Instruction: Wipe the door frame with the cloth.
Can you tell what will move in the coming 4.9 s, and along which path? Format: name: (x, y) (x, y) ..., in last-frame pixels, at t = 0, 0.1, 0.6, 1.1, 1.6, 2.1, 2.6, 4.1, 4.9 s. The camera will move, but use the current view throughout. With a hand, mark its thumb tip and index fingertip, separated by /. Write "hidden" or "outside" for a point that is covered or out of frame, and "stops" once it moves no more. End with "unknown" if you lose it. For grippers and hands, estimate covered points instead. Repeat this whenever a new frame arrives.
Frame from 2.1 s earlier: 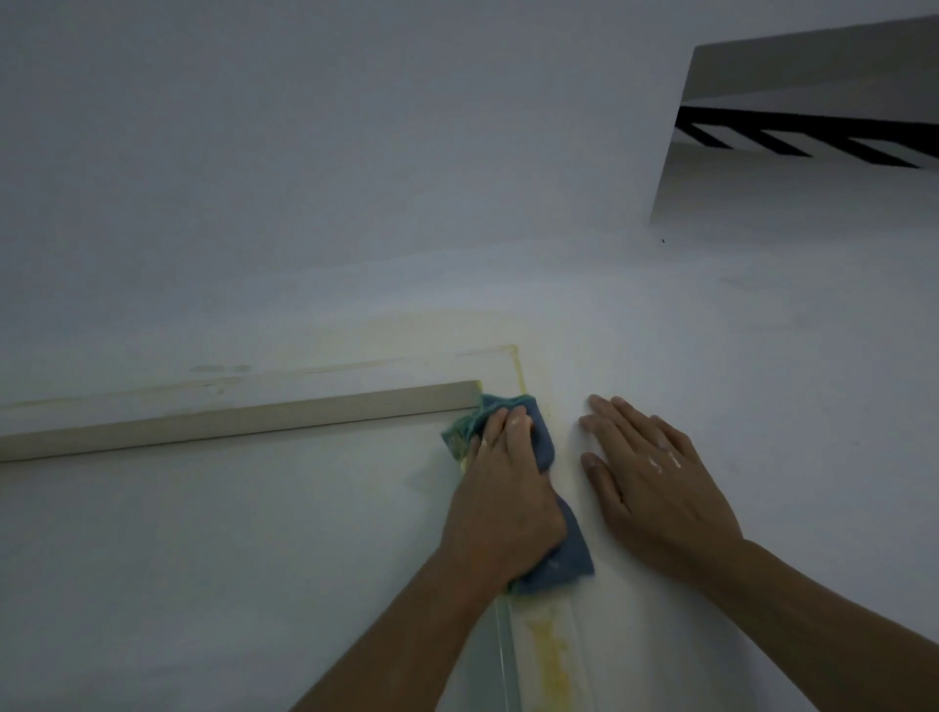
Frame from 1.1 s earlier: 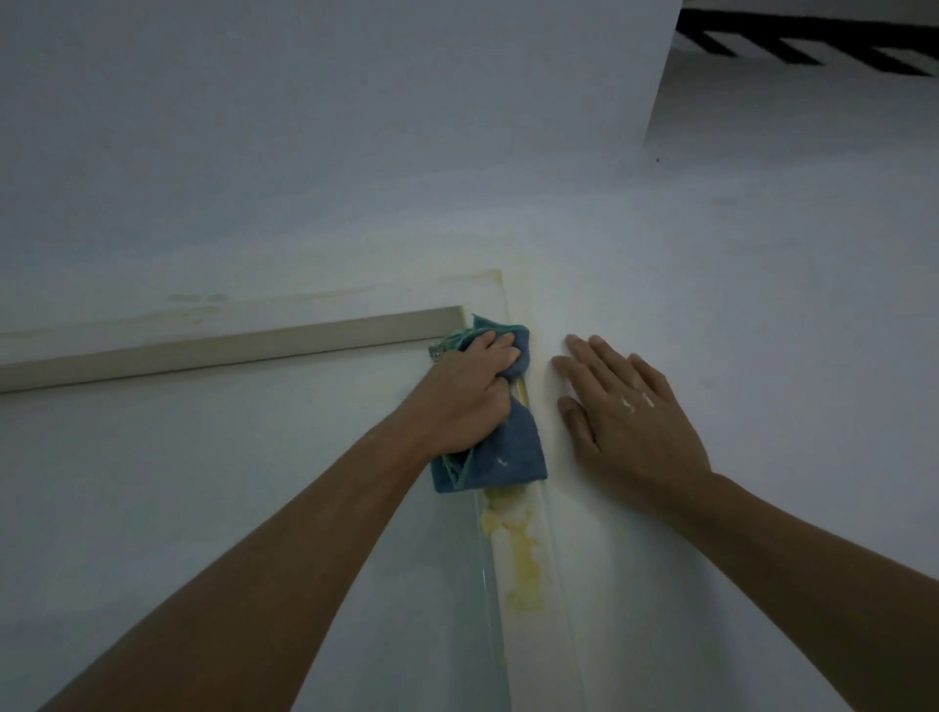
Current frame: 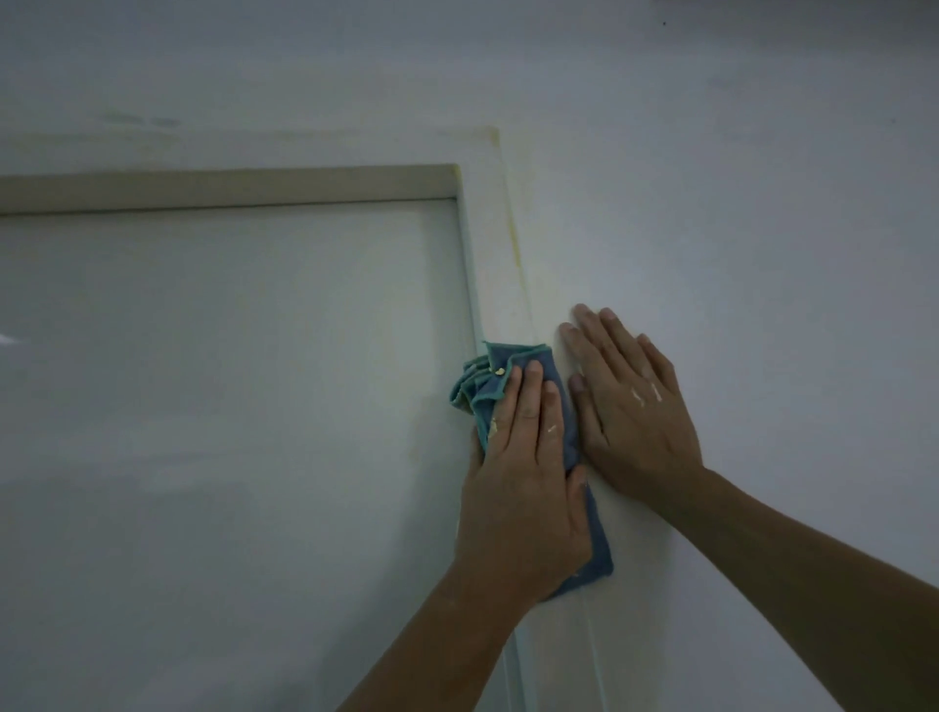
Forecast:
blue-green cleaning cloth: (534, 462) (535, 479) (551, 599) (522, 428) (561, 685) (534, 539) outside (497, 291) (484, 186)
left hand: (581, 464)/(543, 381) (574, 479)/(543, 399) (578, 570)/(545, 506) (538, 422)/(510, 364) (587, 681)/(554, 591) (551, 550)/(538, 476) outside/(562, 639) (518, 286)/(516, 213) (506, 194)/(495, 136)
right hand: (579, 376)/(576, 325) (582, 389)/(578, 336) (616, 503)/(606, 439) (627, 530)/(617, 465) (642, 609)/(640, 530) (646, 627)/(636, 550) (656, 682)/(657, 593) (601, 336)/(589, 302) (558, 253)/(546, 205)

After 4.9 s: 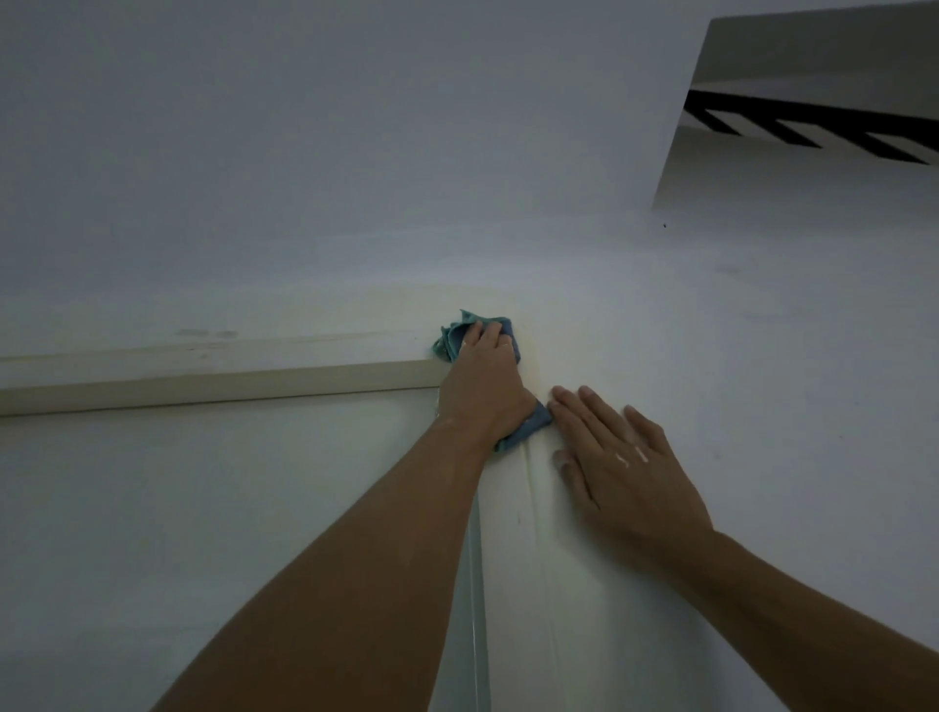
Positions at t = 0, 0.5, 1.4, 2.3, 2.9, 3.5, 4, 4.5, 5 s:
blue-green cleaning cloth: (493, 376) (500, 457) (504, 557) (484, 352) (467, 363) (501, 493) (529, 667) outside outside
left hand: (514, 383)/(503, 331) (519, 456)/(512, 386) (524, 564)/(532, 462) (503, 357)/(504, 323) (477, 371)/(484, 349) (515, 452)/(521, 408) (582, 654)/(527, 538) outside unknown
right hand: (565, 450)/(553, 395) (595, 492)/(588, 436) (609, 548)/(601, 511) (579, 452)/(561, 397) (576, 453)/(559, 400) (593, 493)/(580, 436) (610, 538)/(602, 475) (634, 676)/(626, 583) outside

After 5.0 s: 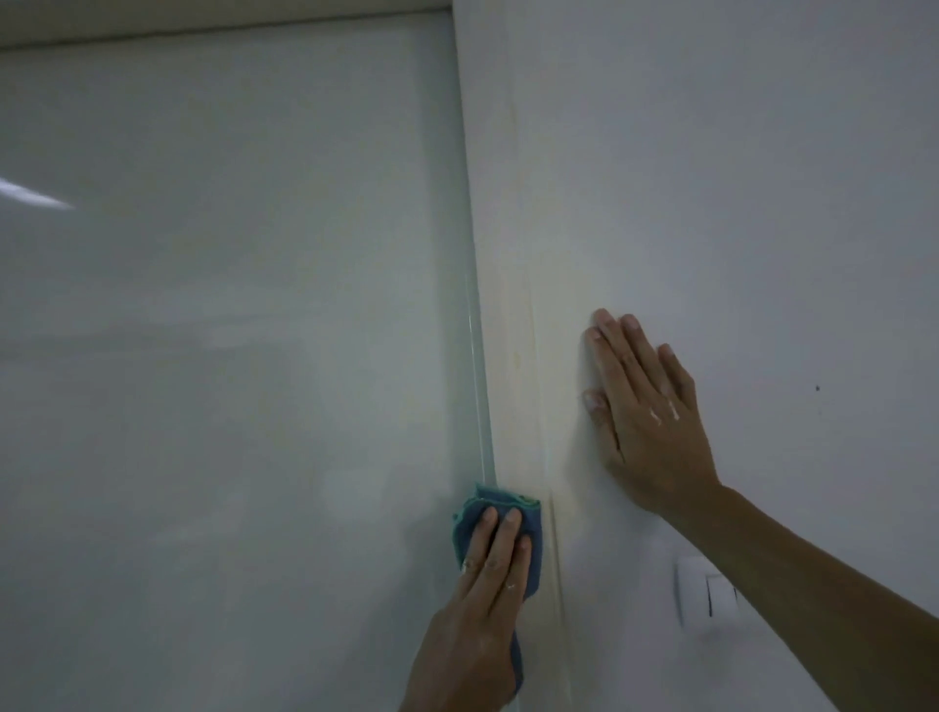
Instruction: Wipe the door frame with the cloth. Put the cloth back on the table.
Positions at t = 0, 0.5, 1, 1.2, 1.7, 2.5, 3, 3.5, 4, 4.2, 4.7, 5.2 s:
blue-green cleaning cloth: (502, 573) outside outside hidden hidden hidden hidden hidden hidden hidden hidden hidden
right hand: (601, 389)/(602, 331) (651, 614)/(618, 595) outside unknown

